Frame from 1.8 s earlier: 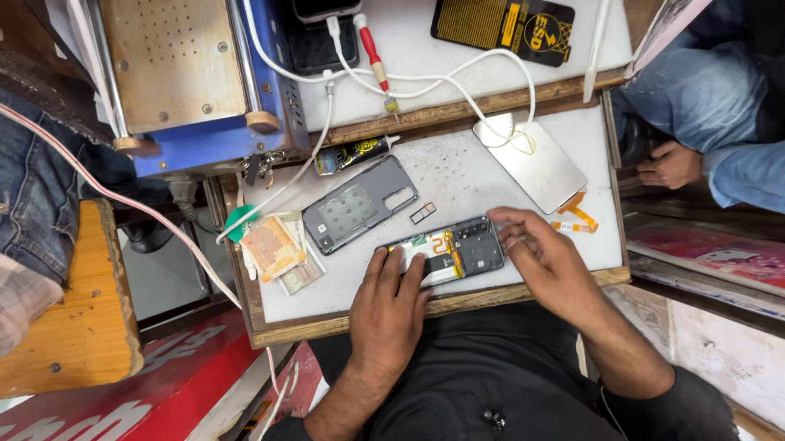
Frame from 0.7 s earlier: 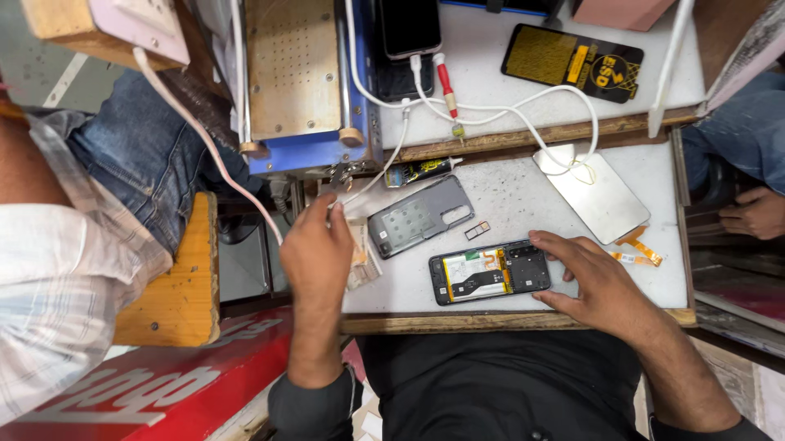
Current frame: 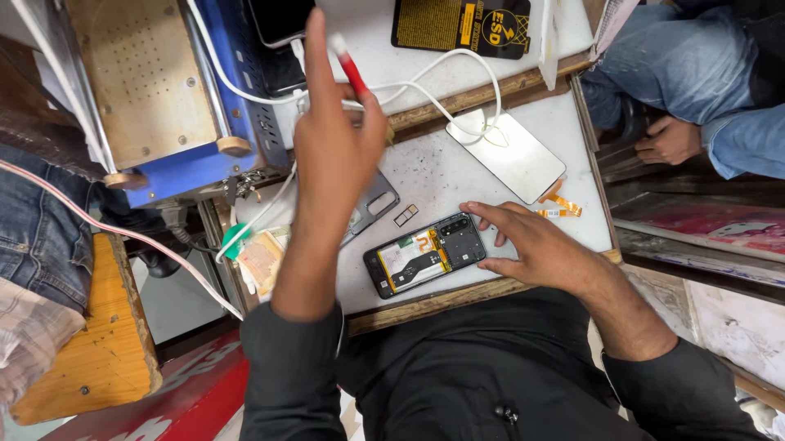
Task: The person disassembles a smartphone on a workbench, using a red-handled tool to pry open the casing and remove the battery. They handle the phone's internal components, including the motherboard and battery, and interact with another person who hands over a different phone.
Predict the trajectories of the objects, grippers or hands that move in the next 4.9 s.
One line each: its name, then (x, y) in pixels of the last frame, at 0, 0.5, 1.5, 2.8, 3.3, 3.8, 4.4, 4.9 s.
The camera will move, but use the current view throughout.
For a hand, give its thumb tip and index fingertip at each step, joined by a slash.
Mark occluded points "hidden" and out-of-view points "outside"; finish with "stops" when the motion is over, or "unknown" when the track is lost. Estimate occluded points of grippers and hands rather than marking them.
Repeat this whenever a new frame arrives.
red-handled screwdriver: (355, 78) (456, 234) (456, 244) (402, 221) (409, 237) (296, 256) (400, 228) hidden
left hand: (368, 102)/(311, 35) (466, 240)/(452, 209) (476, 250)/(462, 220) (421, 218)/(391, 193) (426, 235)/(401, 207) (314, 254)/(259, 228) (422, 228)/(389, 205) (427, 239)/(417, 223)
right hand: (485, 272)/(464, 202) (482, 265)/(472, 187) (480, 263)/(466, 188) (481, 268)/(459, 195) (480, 266)/(456, 195) (478, 268)/(454, 201) (458, 275)/(453, 207) (460, 275)/(457, 204)

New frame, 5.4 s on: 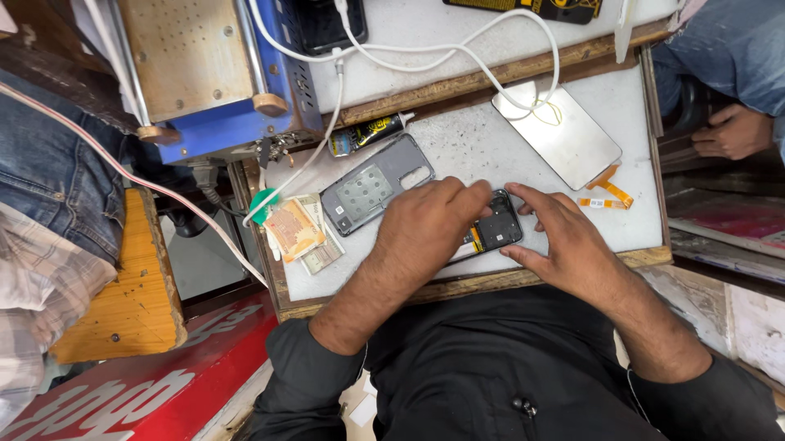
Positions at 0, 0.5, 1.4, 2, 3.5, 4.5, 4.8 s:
red-handled screwdriver: hidden hidden hidden hidden (364, 258) (413, 241) (415, 241)
left hand: (481, 218)/(481, 197) (474, 214)/(491, 189) (483, 216)/(513, 194) (492, 202)/(485, 176) (372, 252)/(344, 220) (421, 236)/(403, 195) (423, 235)/(405, 196)
right hand: (505, 257)/(510, 184) (505, 254)/(512, 182) (510, 255)/(513, 185) (508, 244)/(512, 187) (508, 219)/(483, 203) (488, 235)/(460, 221) (485, 236)/(456, 217)

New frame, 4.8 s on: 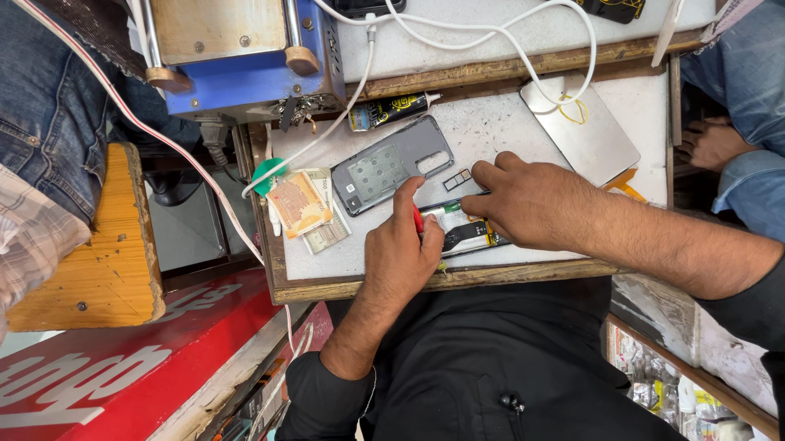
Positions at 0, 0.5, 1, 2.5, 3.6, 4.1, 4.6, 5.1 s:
opened black smartphone with exposed battery: (466, 229) (470, 226) (465, 223) (497, 212) (488, 207) (482, 216) stops
red-handled screwdriver: (422, 228) (409, 233) (346, 252) (489, 186) (463, 177) (463, 179) (460, 177) (466, 180)
left hand: (430, 222)/(415, 180) (416, 224)/(399, 185) (356, 238)/(338, 205) (502, 188)/(487, 152) (476, 179)/(462, 145) (478, 179)/(468, 144) (475, 176)/(463, 138) (478, 181)/(471, 141)
right hand: (496, 227)/(466, 206) (526, 203)/(508, 181) (523, 248)/(475, 200) (525, 244)/(538, 164) (549, 188)/(533, 167) (547, 188)/(528, 176) (552, 188)/(531, 171) (556, 194)/(536, 176)

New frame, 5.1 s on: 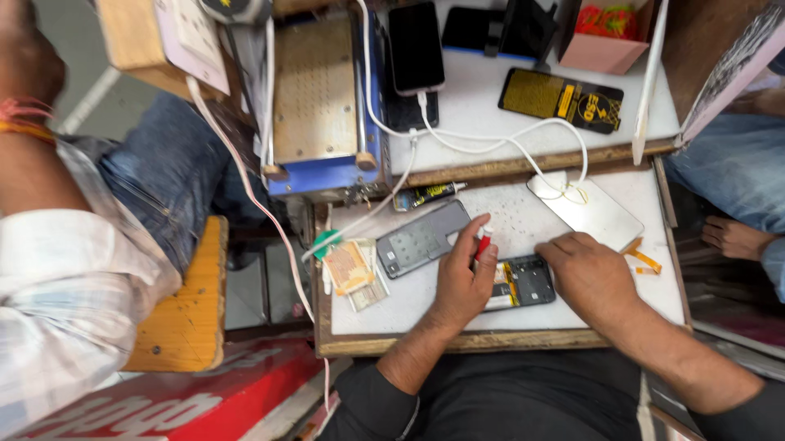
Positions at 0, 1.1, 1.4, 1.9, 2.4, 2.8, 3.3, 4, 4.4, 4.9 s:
opened black smartphone with exposed battery: (502, 284) (497, 273) (492, 268) (500, 269) (498, 269) (501, 274) (499, 278) (504, 278) stops
red-handled screwdriver: (482, 249) (450, 282) (449, 281) (447, 279) (448, 277) (450, 281) (448, 288) stops
left hand: (492, 250)/(486, 218) (458, 314)/(453, 270) (443, 286)/(449, 262) (460, 309)/(452, 262) (464, 310)/(452, 257) (467, 313)/(456, 259) (470, 311)/(457, 261) (474, 314)/(459, 260) stops
right hand: (563, 267)/(544, 251) (556, 252)/(540, 237) (552, 247)/(535, 232) (561, 246)/(541, 235) (562, 247)/(541, 232) (553, 249)/(544, 237) (558, 253)/(549, 241) (556, 264)/(548, 245) (570, 256)/(578, 251) (734, 242)/(729, 245)

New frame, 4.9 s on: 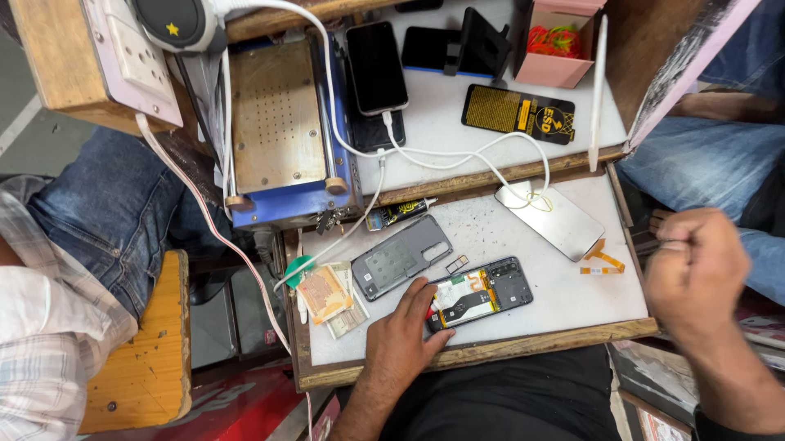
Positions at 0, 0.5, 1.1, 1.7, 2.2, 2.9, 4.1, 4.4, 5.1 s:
red-handled screwdriver: (428, 314) (426, 314) (427, 314) (422, 306) (418, 301) (419, 298) (423, 306) (425, 310) (393, 316)
left hand: (452, 337)/(430, 285) (451, 334)/(430, 285) (453, 336)/(429, 285) (446, 332)/(420, 285) (439, 333)/(418, 281) (441, 330)/(419, 278) (444, 329)/(424, 283) (451, 328)/(428, 281) (414, 317)/(403, 288)
right hand: (675, 239)/(671, 242) (524, 281)/(525, 268) (541, 305)/(545, 296) (508, 270)/(516, 255) (511, 262)/(517, 256) (511, 258)/(514, 253) (515, 264)/(519, 263) (522, 267)/(532, 268) (604, 308)/(609, 296)

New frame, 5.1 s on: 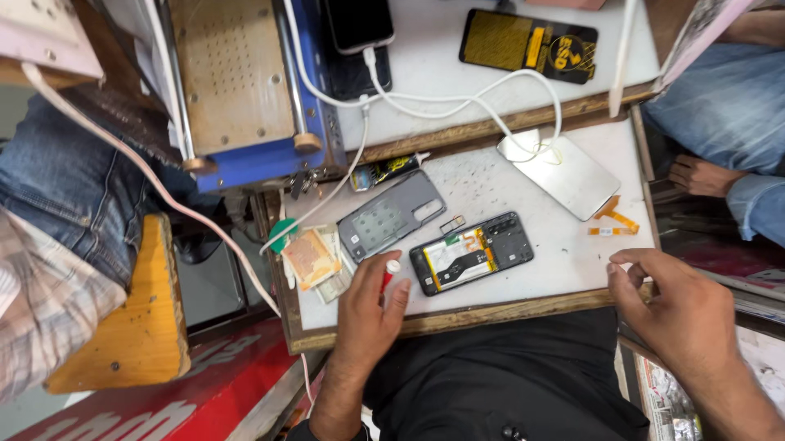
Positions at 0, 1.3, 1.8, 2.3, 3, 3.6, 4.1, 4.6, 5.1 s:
opened black smartphone with exposed battery: (472, 254) (493, 252) (497, 235) (498, 227) (482, 229) (488, 232) (484, 236) (495, 207) (497, 201)
red-handled screwdriver: (385, 283) (374, 263) stops
left hand: (407, 284)/(394, 255) (473, 299)/(439, 267) (461, 307)/(469, 266) (452, 307)/(461, 258) (447, 301)/(455, 254) (455, 299)/(460, 258) (450, 308)/(460, 261) (479, 255)/(481, 214) (480, 258)/(478, 222)
right hand: (613, 275)/(619, 262) (516, 270)/(551, 204) (497, 249)/(537, 176) (483, 257)/(532, 175) (466, 257)/(519, 175) (474, 253)/(523, 165) (476, 255)/(524, 169) (468, 256)/(526, 167) (462, 256)/(517, 166)

